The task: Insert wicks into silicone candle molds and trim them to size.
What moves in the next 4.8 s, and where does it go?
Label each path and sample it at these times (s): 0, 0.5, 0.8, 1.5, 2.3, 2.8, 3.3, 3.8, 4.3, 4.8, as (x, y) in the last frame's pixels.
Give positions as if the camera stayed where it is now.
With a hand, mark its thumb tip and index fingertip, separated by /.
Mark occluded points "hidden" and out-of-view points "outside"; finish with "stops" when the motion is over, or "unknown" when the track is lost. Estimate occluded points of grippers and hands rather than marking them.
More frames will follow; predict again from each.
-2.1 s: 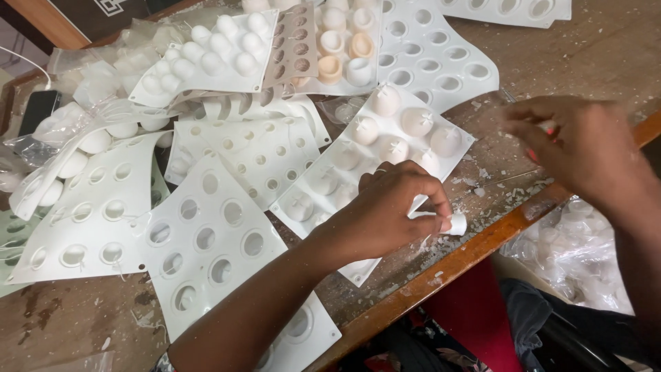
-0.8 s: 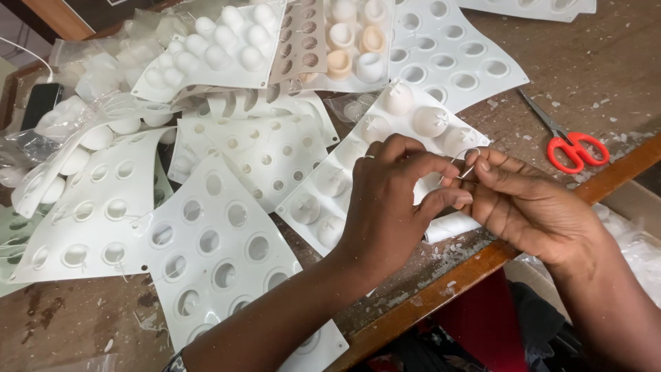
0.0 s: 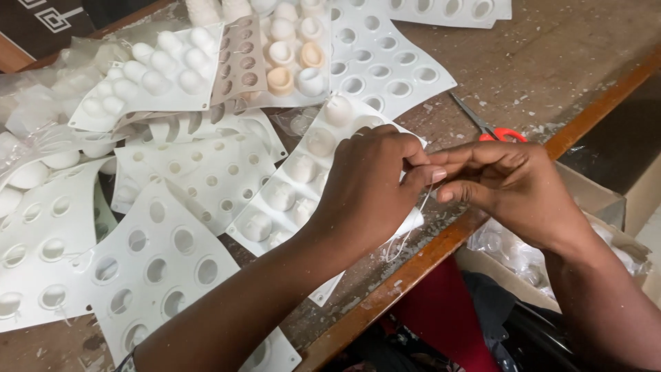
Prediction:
white silicone mold with pointed domes: (315, 191) (319, 186) (310, 189) (319, 209) (306, 188) stops
long metal needle: hidden (459, 187) (459, 187) (446, 174) (431, 160) (430, 167) (428, 169) stops
white wick string: (423, 202) (475, 223) (472, 224) (471, 220) (440, 198) (434, 210) (436, 211) (439, 205) (439, 207) (432, 207)
left hand: (434, 171)/(418, 176) (433, 171)/(440, 172) (434, 187)/(447, 193) (431, 194)/(422, 188) (428, 168)/(429, 155) (428, 182)/(426, 163) (429, 184)/(427, 164) (429, 184)/(427, 165) (427, 185)/(426, 163) (431, 187)/(427, 173)
right hand: (445, 196)/(431, 169) (504, 167)/(495, 161) (490, 186)/(491, 184) (487, 185)/(493, 184) (460, 143)/(456, 135) (445, 161)/(447, 150) (448, 161)/(446, 150) (449, 159)/(439, 156) (449, 158)/(442, 151) (446, 164)/(440, 159)

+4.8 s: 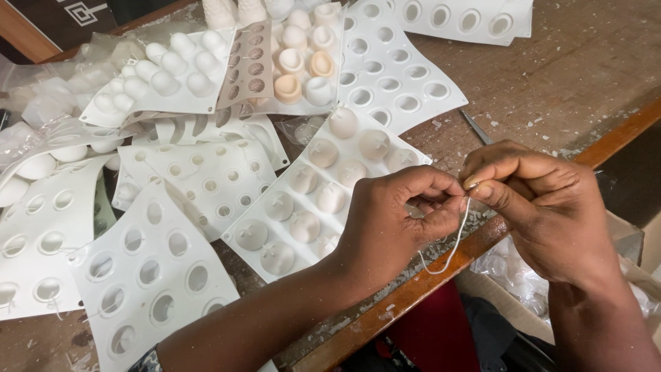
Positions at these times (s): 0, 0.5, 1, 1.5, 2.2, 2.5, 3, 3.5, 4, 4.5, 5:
white silicone mold with pointed domes: (328, 198) (328, 198) (328, 198) (328, 198) (326, 203) (330, 205) (330, 204) (330, 204) (331, 205) (339, 210) (352, 209)
long metal needle: (464, 196) (462, 193) (441, 185) (503, 113) (439, 157) (436, 156) (436, 155) (434, 156) (419, 155) hidden hidden
white wick string: (462, 229) (445, 226) (440, 223) (464, 177) (450, 180) (450, 174) (450, 174) (451, 176) (416, 180) (398, 154) (390, 144)
left hand: (464, 209)/(461, 194) (455, 202)/(461, 177) (431, 166)/(426, 154) (424, 191)/(424, 174) (409, 170)/(407, 153) (415, 172)/(410, 156) (415, 172)/(412, 156) (415, 171)/(411, 156) (410, 170)/(409, 159) (404, 151)/(402, 138) (395, 159)/(403, 144)
right hand: (480, 186)/(474, 179) (466, 192)/(458, 184) (446, 210)/(437, 201) (505, 147)/(498, 140) (454, 156)/(450, 150) (455, 149)/(452, 145) (455, 148)/(451, 146) (453, 150)/(450, 147) (426, 154)/(418, 149) (429, 176)/(418, 165) (428, 174)/(418, 156)

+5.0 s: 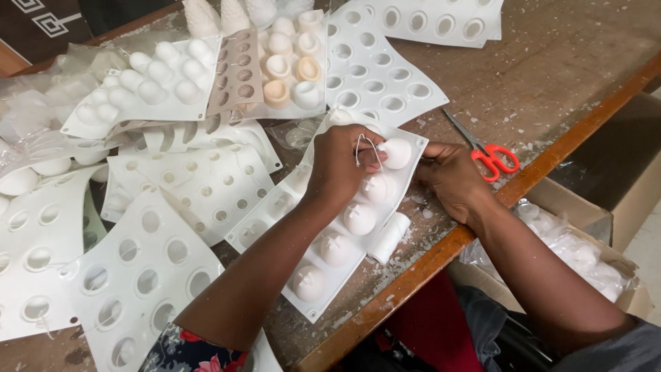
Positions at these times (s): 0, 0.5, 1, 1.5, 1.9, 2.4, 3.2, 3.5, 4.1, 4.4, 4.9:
orange-handled scissors: (482, 150) (482, 150) (482, 150) (474, 146) (510, 116) (480, 166) (480, 154) (492, 132) (488, 146) stops
white silicone mold with pointed domes: (336, 210) (335, 212) (332, 211) (321, 204) (319, 203) (322, 205) (326, 203) (335, 206) (330, 207) (324, 204) (325, 211)
long metal needle: hidden hidden (484, 153) (471, 171) (460, 185) (460, 185) (460, 185) (460, 185) (455, 181) (432, 139) (406, 161)
white wick string: (368, 145) (368, 144) (376, 157) (394, 159) (387, 158) (389, 160) (395, 159) (394, 156) (395, 192) (396, 214) (397, 250)
left hand: (374, 158)/(380, 144) (374, 153)/(381, 141) (380, 153)/(379, 143) (394, 147)/(390, 140) (386, 141)/(383, 135) (386, 141)/(381, 137) (391, 144)/(390, 133) (389, 139)/(388, 133) (389, 153)/(393, 149) (397, 144)/(405, 135) (403, 130)/(409, 119)
right hand: (406, 172)/(395, 155) (408, 165)/(396, 151) (529, 157)/(530, 158) (482, 159)/(496, 161) (511, 145)/(506, 145) (517, 185)/(525, 179) (487, 172)/(506, 159) (516, 144)/(524, 136) (469, 169)/(470, 168) (448, 150)/(447, 147) (402, 148)/(383, 151)

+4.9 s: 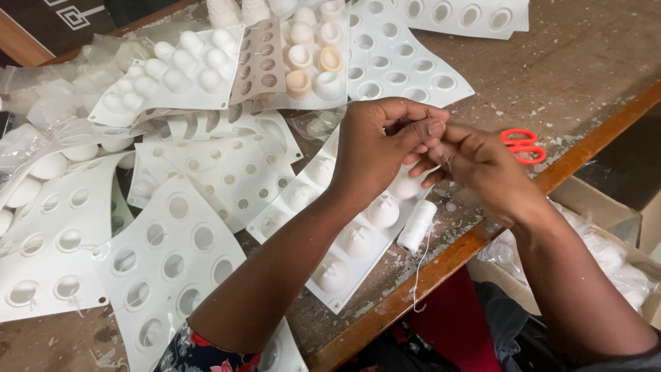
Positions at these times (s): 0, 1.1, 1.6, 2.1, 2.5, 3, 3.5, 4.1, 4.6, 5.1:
white silicone mold with pointed domes: (349, 207) (392, 208) stops
long metal needle: (446, 157) (489, 250) (504, 328) (505, 316) (518, 322) (539, 326) (542, 331) (554, 335) (519, 323) (529, 329)
white wick string: (426, 248) (450, 243) (444, 277) (452, 249) (458, 228) (450, 238) (456, 245) (460, 244) (452, 231) (454, 229)
left hand: (437, 127)/(442, 115) (463, 228)/(454, 228) (434, 262)/(431, 250) (441, 256)/(432, 230) (458, 255)/(436, 233) (467, 258)/(454, 253) (472, 263)/(457, 259) (474, 263)/(464, 261) (463, 255)/(444, 227) (451, 248)/(446, 239)
right hand: (432, 145)/(412, 148) (468, 228)/(465, 222) (473, 269)/(466, 263) (435, 254)/(428, 241) (469, 228)/(467, 223) (460, 242)/(459, 233) (465, 246)/(464, 240) (469, 246)/(465, 239) (464, 231)/(458, 230) (456, 247)/(452, 238)

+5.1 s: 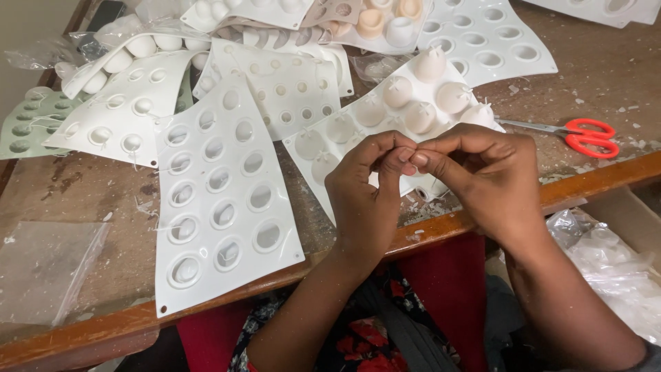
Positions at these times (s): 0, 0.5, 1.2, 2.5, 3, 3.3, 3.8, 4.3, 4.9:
long metal needle: (407, 163) (404, 163) (412, 178) (410, 173) (409, 164) (408, 165) (400, 158) (411, 158) (414, 186)
white wick string: (424, 144) (423, 139) (419, 147) (415, 152) (413, 145) (408, 146) (401, 148) (407, 150) (415, 152)
left hand: (407, 147)/(409, 143) (408, 153)/(408, 145) (413, 158)/(417, 152) (416, 159)/(411, 154) (404, 146)/(405, 140) (404, 147)/(403, 142) (390, 136)/(389, 138) (400, 141)/(400, 153) (421, 160)/(425, 158)
right hand: (420, 159)/(419, 150) (431, 141)/(427, 139) (423, 144)/(420, 145) (417, 151)/(416, 151) (417, 148)/(415, 148) (412, 157)/(405, 154) (404, 162)/(398, 162) (412, 164)/(415, 161) (430, 141)/(428, 140)

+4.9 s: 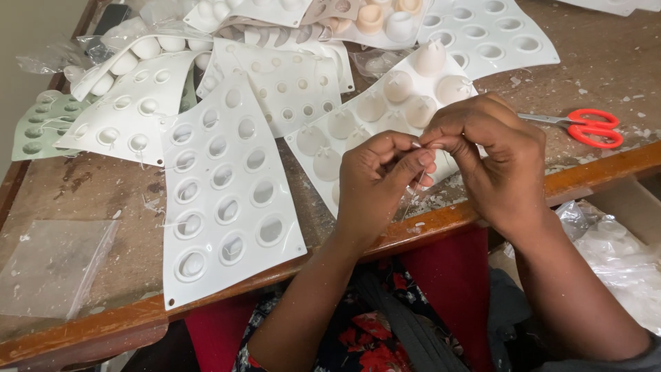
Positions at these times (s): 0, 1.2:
long metal needle: (417, 181) (480, 87)
white wick string: (418, 146) (449, 156)
left hand: (425, 154)/(429, 151) (436, 166)/(443, 159)
right hand: (434, 134)/(431, 133) (470, 116)/(466, 121)

